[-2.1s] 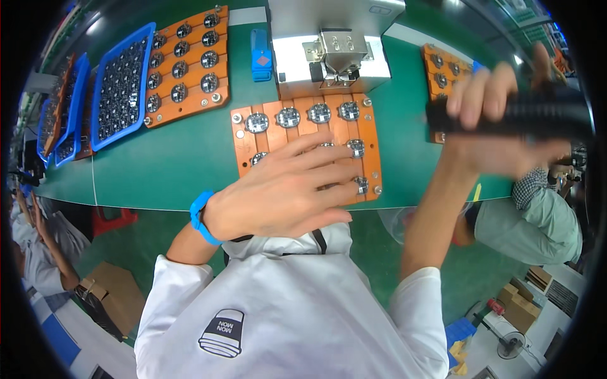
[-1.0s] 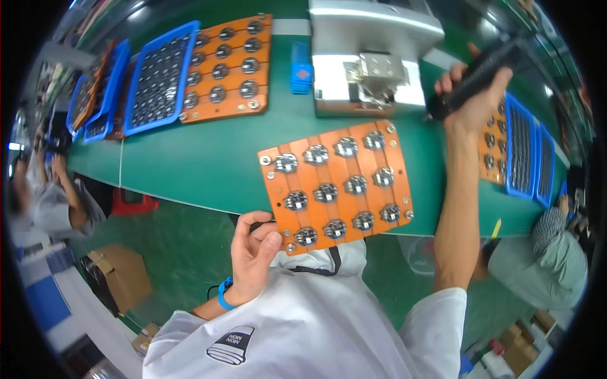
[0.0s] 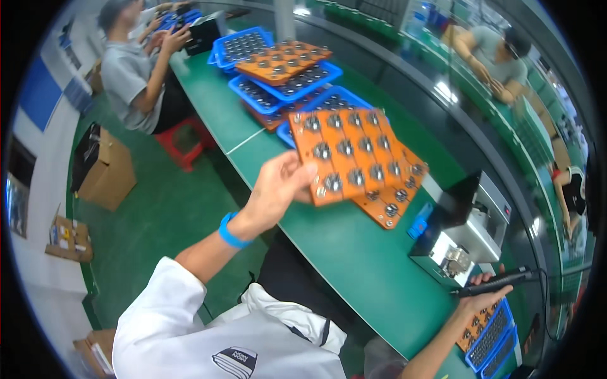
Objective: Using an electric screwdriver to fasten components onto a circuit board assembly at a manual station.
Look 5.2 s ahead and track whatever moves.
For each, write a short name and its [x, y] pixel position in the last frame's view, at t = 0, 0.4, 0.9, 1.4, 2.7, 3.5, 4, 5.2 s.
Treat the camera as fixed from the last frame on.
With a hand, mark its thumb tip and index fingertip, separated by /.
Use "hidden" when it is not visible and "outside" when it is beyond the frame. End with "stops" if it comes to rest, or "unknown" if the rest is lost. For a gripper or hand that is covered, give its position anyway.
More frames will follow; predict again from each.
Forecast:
black electric screwdriver: [495, 282] [494, 287] [494, 286] [496, 284] [486, 317] [542, 269] [509, 299] [519, 274]
orange fixture plate with twelve components: [351, 153] [427, 104] [426, 110] [418, 113] stops
orange fixture plate with twelve components: [394, 189] [394, 189] [394, 189] [388, 183] [362, 266] [391, 292] [410, 294] [392, 291]
left hand: [317, 167]/[322, 159] [406, 105]/[405, 107] [400, 97]/[402, 96] [420, 147]/[397, 145] [320, 287]/[333, 230] [355, 321]/[366, 275] [418, 293]/[433, 277] [400, 308]/[410, 288]
right hand: [510, 286]/[503, 263] [509, 292]/[502, 267] [509, 291]/[500, 264] [510, 289]/[500, 263] [494, 335]/[496, 290] [555, 285]/[554, 256] [529, 319]/[539, 268] [517, 312]/[519, 237]

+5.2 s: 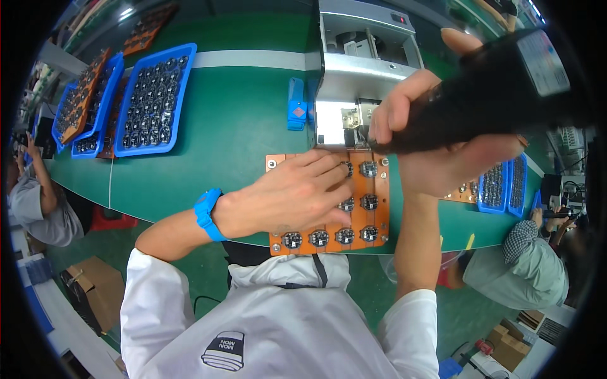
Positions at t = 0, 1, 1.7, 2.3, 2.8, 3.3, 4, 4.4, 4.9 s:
black electric screwdriver: [484, 93] [475, 141] [499, 145] [482, 99] [492, 159] [450, 89] [495, 122] [491, 104] [488, 108]
left hand: [347, 219]/[341, 187] [366, 221]/[360, 176] [366, 221]/[362, 174] [361, 223]/[353, 179] [359, 220]/[353, 179] stops
right hand: [526, 171]/[443, 36] [493, 182]/[452, 94] [540, 211]/[508, 68] [517, 166]/[428, 39] [530, 228]/[503, 76] [503, 145]/[407, 48] [527, 192]/[449, 38] [510, 154]/[446, 35] [508, 152]/[462, 55]

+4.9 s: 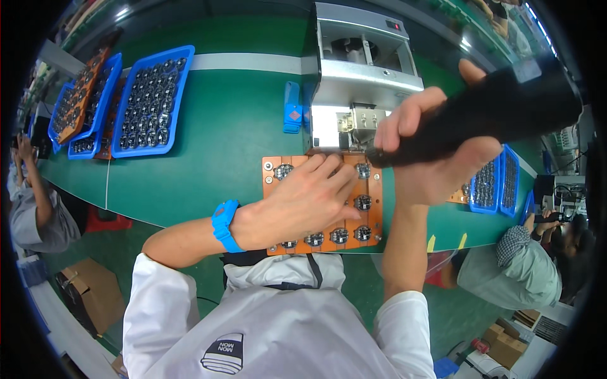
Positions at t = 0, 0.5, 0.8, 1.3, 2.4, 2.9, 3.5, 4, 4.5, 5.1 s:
black electric screwdriver: [479, 114] [459, 146] [460, 147] [458, 168] [494, 150] [517, 166] [523, 162] [515, 159] [488, 129] [480, 145]
left hand: [351, 218]/[350, 180] [349, 218]/[350, 179] [349, 218]/[351, 177] [349, 218]/[350, 179] [348, 194]/[367, 173] [348, 182]/[363, 163] [347, 177]/[358, 168] [354, 188]/[368, 168] [322, 223]/[330, 183] [337, 220]/[334, 177]
right hand: [497, 156]/[455, 62] [487, 181]/[449, 103] [481, 181]/[439, 106] [473, 207]/[435, 123] [542, 210]/[517, 80] [542, 213]/[541, 117] [534, 203]/[533, 117] [538, 197]/[536, 117] [536, 157]/[504, 69] [521, 209]/[495, 73]

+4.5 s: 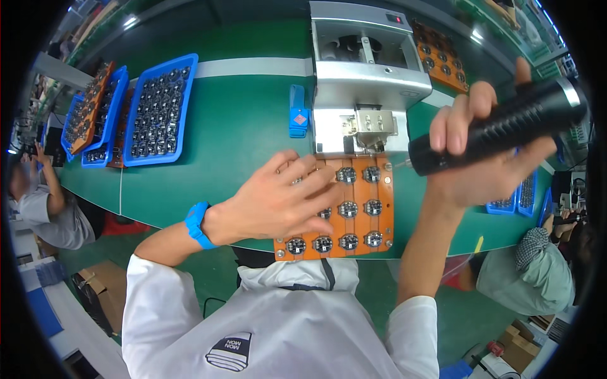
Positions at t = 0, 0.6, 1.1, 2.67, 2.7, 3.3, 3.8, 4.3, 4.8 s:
black electric screwdriver: [500, 126] [490, 145] [483, 148] [456, 157] [456, 156] [489, 141] [479, 149] [451, 153] [442, 181]
left hand: [330, 228]/[338, 188] [345, 224]/[342, 181] [341, 221]/[344, 180] [345, 215]/[341, 181] [345, 215]/[341, 181] [344, 215]/[341, 180] [339, 218]/[344, 179] stops
right hand: [552, 157]/[513, 58] [535, 217]/[503, 63] [516, 198]/[456, 71] [477, 200]/[429, 97] [474, 200]/[427, 97] [542, 222]/[510, 58] [525, 216]/[469, 67] [478, 197]/[421, 92] [469, 199]/[399, 96]

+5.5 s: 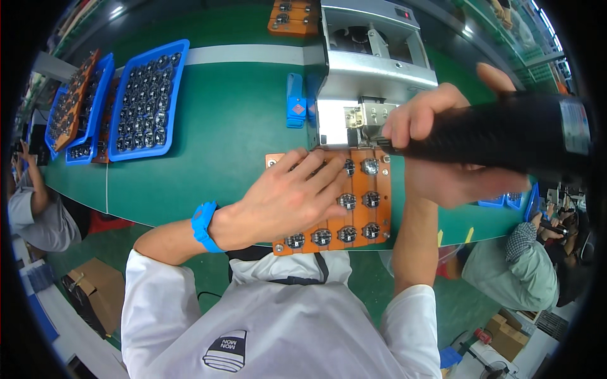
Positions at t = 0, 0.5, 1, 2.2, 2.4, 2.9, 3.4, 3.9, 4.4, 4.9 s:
black electric screwdriver: [493, 133] [468, 184] [459, 190] [479, 197] [461, 211] [449, 222] [479, 199] [489, 124] [492, 202] [477, 189]
left hand: [338, 211]/[338, 177] [335, 231]/[341, 205] [341, 234]/[337, 206] [335, 234]/[334, 206] [332, 231]/[330, 206] [332, 232]/[333, 208] [333, 230]/[333, 207] [334, 229]/[330, 206] [344, 238]/[350, 208] [355, 242]/[363, 206]
right hand: [528, 199]/[474, 53] [492, 217]/[444, 127] [480, 223]/[426, 137] [507, 247]/[472, 123] [487, 255]/[453, 143] [453, 259]/[420, 159] [513, 259]/[491, 110] [527, 202]/[473, 44] [510, 246]/[482, 143] [492, 223]/[460, 140]

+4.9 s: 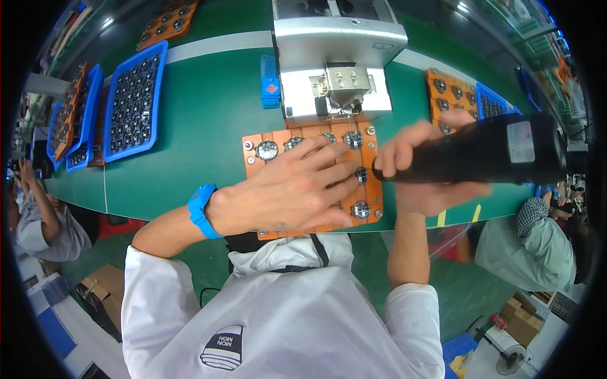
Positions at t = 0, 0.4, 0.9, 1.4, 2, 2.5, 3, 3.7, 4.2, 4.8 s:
black electric screwdriver: [474, 154] [476, 164] [474, 169] [472, 172] [476, 170] [480, 81] [477, 80] [478, 166] [468, 199] [488, 99]
right hand: [496, 194]/[446, 99] [497, 209]/[450, 97] [489, 218]/[450, 106] [491, 219]/[445, 89] [497, 208]/[447, 90] [563, 155]/outside [549, 163]/outside [517, 216]/[452, 97] [475, 261]/[444, 144] [556, 149]/[506, 20]

